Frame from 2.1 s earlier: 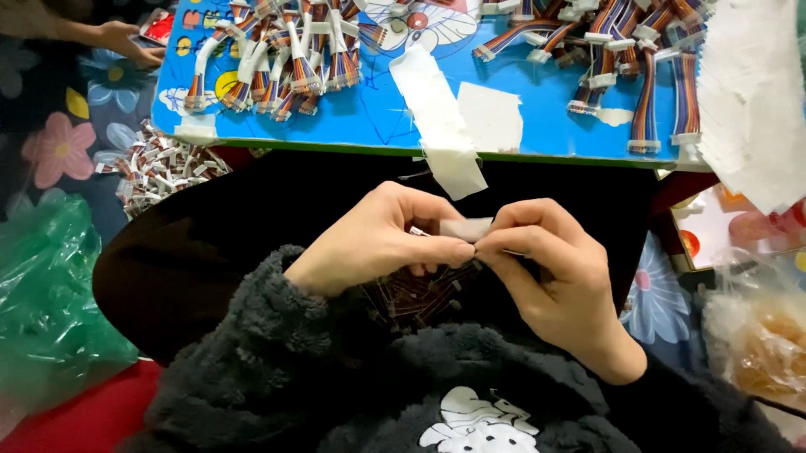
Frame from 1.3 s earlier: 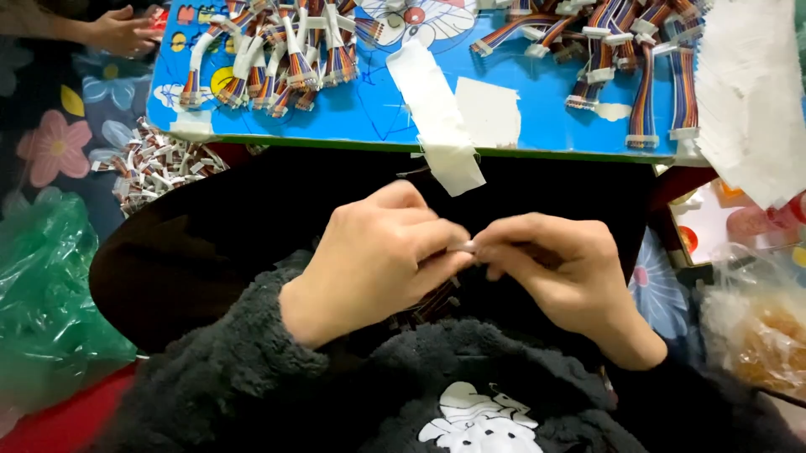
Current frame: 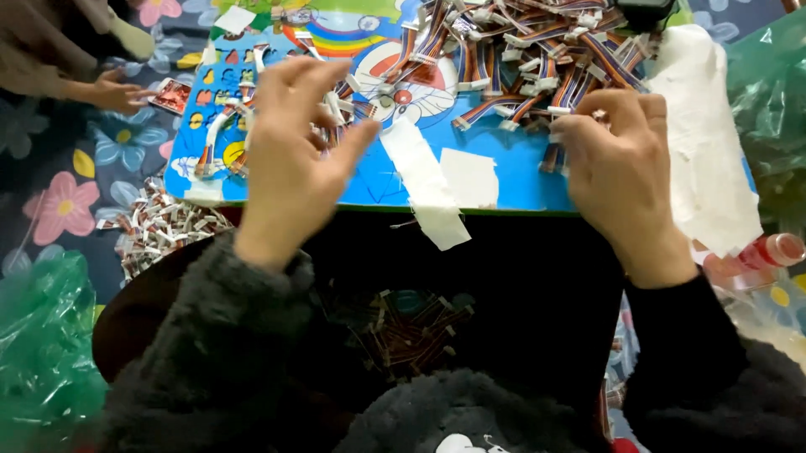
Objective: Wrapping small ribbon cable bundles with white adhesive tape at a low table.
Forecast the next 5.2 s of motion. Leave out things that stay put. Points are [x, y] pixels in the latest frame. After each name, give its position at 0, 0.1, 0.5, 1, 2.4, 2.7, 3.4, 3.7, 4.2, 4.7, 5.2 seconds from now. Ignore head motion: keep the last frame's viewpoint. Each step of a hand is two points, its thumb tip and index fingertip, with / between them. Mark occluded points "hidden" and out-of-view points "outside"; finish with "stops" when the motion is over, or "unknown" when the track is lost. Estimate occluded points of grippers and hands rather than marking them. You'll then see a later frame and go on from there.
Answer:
multicolored ribbon cable with white connectors: [555, 148] [557, 152] [588, 143] [480, 243] [496, 248] [498, 248] [507, 251] [476, 255] [462, 253] [464, 280] [453, 302]
piece of white tape: hidden hidden hidden hidden hidden hidden [462, 270] [467, 286] [453, 276] [455, 268] [459, 297]
left hand: [375, 126]/[354, 61] [412, 147]/[402, 98] [483, 235]/[493, 201] [472, 249]/[479, 239] [440, 181]/[439, 184] [448, 179]/[439, 176] [471, 287]/[462, 199] [473, 281]/[465, 292] [474, 264]/[457, 277] [432, 295]/[440, 312] [455, 334]/[442, 316]
right hand: [567, 129]/[555, 133] [577, 149]/[551, 121] [539, 149]/[532, 142] [502, 251]/[501, 210] [505, 259]/[490, 259] [506, 257]/[490, 256] [520, 267]/[496, 271] [486, 275]/[471, 256] [479, 290]/[475, 267] [475, 295]/[479, 291] [479, 308]/[467, 304]

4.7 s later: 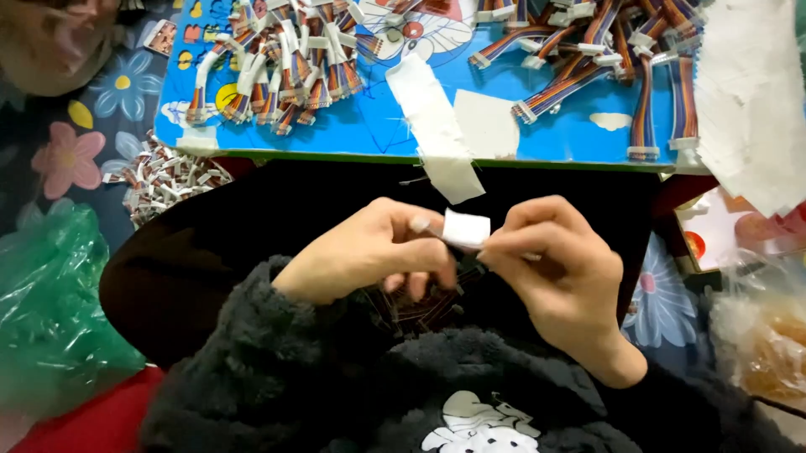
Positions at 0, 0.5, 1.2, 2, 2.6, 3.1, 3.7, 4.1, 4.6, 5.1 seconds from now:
multicolored ribbon cable with white connectors: [476, 242] [463, 265] [484, 261] [477, 254] [471, 257] [338, 64] hidden hidden hidden hidden
multicolored ribbon cable with white connectors: [557, 92] [557, 92] [557, 92] [557, 92] [557, 92] [557, 92] [507, 225] [493, 227] [464, 243] [501, 179]
piece of white tape: [466, 229] [469, 260] [480, 263] [475, 253] [471, 257] [335, 55] hidden hidden hidden hidden
left hand: [440, 258]/[448, 275] [463, 299]/[449, 280] [458, 262]/[463, 264] [461, 258]/[472, 244] [474, 250]/[450, 256] [354, 64]/[346, 74] [489, 179]/[506, 150] [478, 198]/[482, 167] [467, 260]/[474, 249] [470, 159]/[469, 151]
right hand: [487, 258]/[492, 254] [491, 272]/[479, 268] [503, 264]/[495, 260] [506, 263]/[494, 248] [496, 261]/[483, 248] [589, 96]/[564, 69] [516, 237]/[493, 235] [509, 237]/[491, 222] [488, 263]/[466, 272] [513, 182]/[491, 176]

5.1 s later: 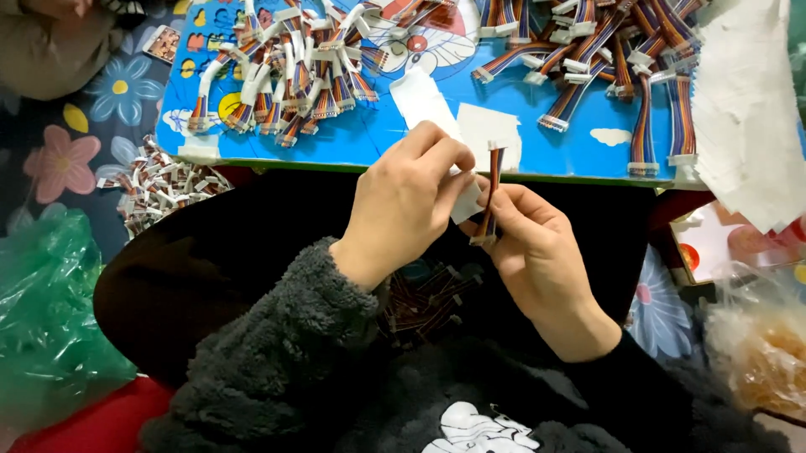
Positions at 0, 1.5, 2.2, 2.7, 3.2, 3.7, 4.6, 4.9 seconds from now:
multicolored ribbon cable with white connectors: [491, 195] [504, 217] [460, 225] [461, 249] [463, 262] [456, 258] [421, 169] hidden
piece of white tape: hidden [456, 255] [452, 242] [455, 239] [465, 260] [456, 260] [421, 171] hidden
left hand: [463, 176]/[461, 169] [466, 259]/[461, 216] [471, 239]/[466, 245] [436, 262]/[457, 277] [454, 284]/[451, 274] [445, 257]/[452, 252] [430, 174]/[412, 187] [369, 5]/outside
right hand: [503, 198]/[482, 192] [520, 226]/[498, 232] [491, 254]/[464, 236] [486, 265]/[486, 257] [484, 280]/[471, 263] [484, 270]/[471, 258] [515, 191]/[501, 174] [551, 105]/[568, 79]

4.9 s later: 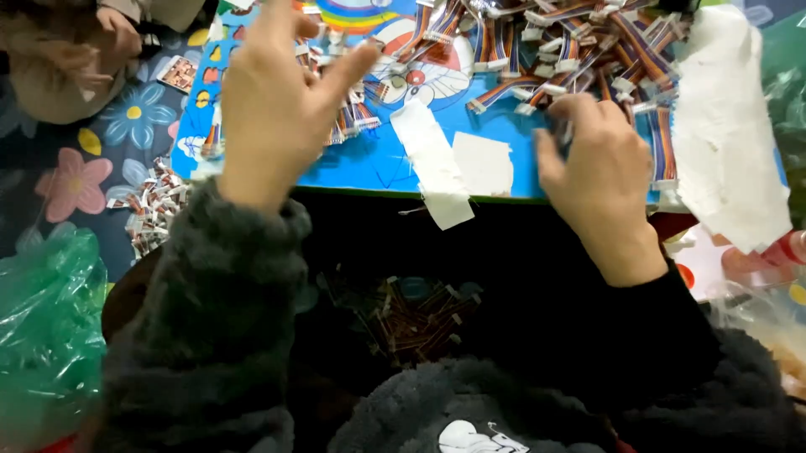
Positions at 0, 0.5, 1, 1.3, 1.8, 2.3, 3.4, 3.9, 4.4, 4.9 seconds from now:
multicolored ribbon cable with white connectors: [563, 131] [467, 222] [459, 270] [455, 262] [530, 183] [528, 183] [529, 192] [509, 219] [511, 217] [509, 224]
piece of white tape: hidden hidden hidden hidden hidden hidden hidden [477, 224] [458, 206] [459, 222]
left hand: [377, 46]/outside [457, 210]/[464, 164] [465, 274]/[474, 267] [466, 274]/[481, 273] [411, 147]/[409, 145] [406, 147]/[400, 154] [404, 101]/[418, 96] [444, 238]/[438, 206] [455, 236]/[460, 218] [442, 237]/[448, 231]
right hand: [545, 134]/[560, 111] [499, 264]/[502, 228] [485, 278]/[480, 286] [479, 287]/[460, 289] [539, 201]/[526, 198] [539, 203]/[523, 198] [542, 212]/[523, 206] [523, 234]/[505, 233] [528, 227]/[507, 225] [527, 235]/[508, 228]

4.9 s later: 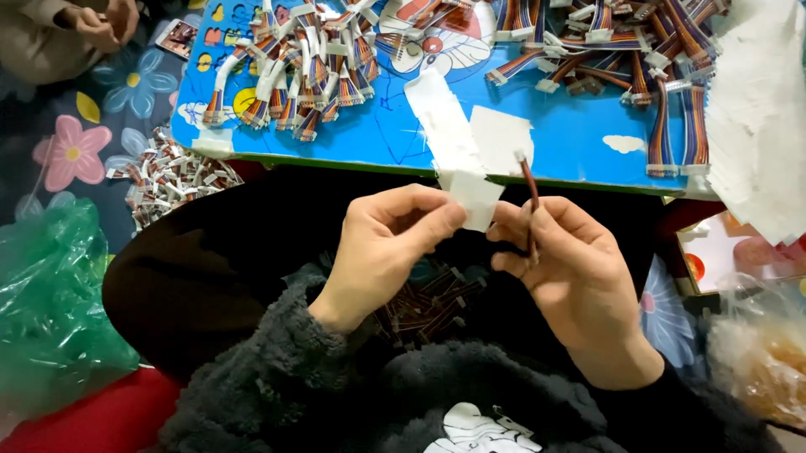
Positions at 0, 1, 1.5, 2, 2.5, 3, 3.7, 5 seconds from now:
multicolored ribbon cable with white connectors: [533, 206] [479, 221] [474, 249] [483, 269] [468, 258] [477, 255] [312, 53] hidden
piece of white tape: [474, 201] [474, 236] [474, 232] [477, 268] [466, 256] [480, 255] [312, 50] hidden
left hand: [455, 218]/[461, 211] [490, 237]/[470, 247] [447, 252]/[459, 269] [465, 289]/[475, 276] [456, 270]/[464, 244] [479, 251]/[457, 245] [316, 17]/[294, 74] [508, 161]/[518, 150]
right hand: [547, 218]/[526, 210] [508, 251]/[490, 232] [492, 263]/[496, 255] [491, 282]/[474, 256] [498, 263]/[482, 251] [481, 267]/[481, 248] [616, 91]/[608, 73] [530, 174]/[505, 174]

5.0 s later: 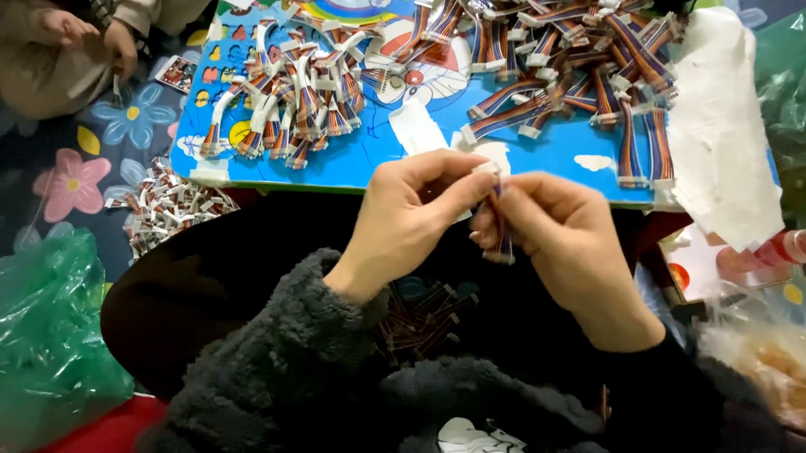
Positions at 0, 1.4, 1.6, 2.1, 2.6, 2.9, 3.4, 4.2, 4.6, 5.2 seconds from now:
multicolored ribbon cable with white connectors: [499, 214] [471, 253] [472, 255] [505, 220] [507, 219] [511, 216] [505, 226] [466, 234] [480, 236] [473, 275]
piece of white tape: hidden hidden hidden hidden hidden hidden [473, 250] [462, 247] [481, 238] [471, 275]
left hand: [487, 185]/[498, 174] [464, 262]/[474, 254] [466, 265]/[467, 264] [444, 137]/[446, 142] [433, 143]/[437, 145] [451, 160]/[441, 158] [471, 246]/[461, 176] [479, 243]/[463, 257] [429, 210]/[442, 274] [464, 293]/[463, 283]
right hand: [510, 196]/[487, 196] [485, 273]/[467, 289] [484, 270]/[459, 276] [521, 231]/[505, 228] [520, 232]/[503, 226] [523, 226]/[504, 225] [517, 239]/[498, 233] [493, 262]/[477, 236] [499, 260]/[503, 245] [483, 289]/[473, 277]

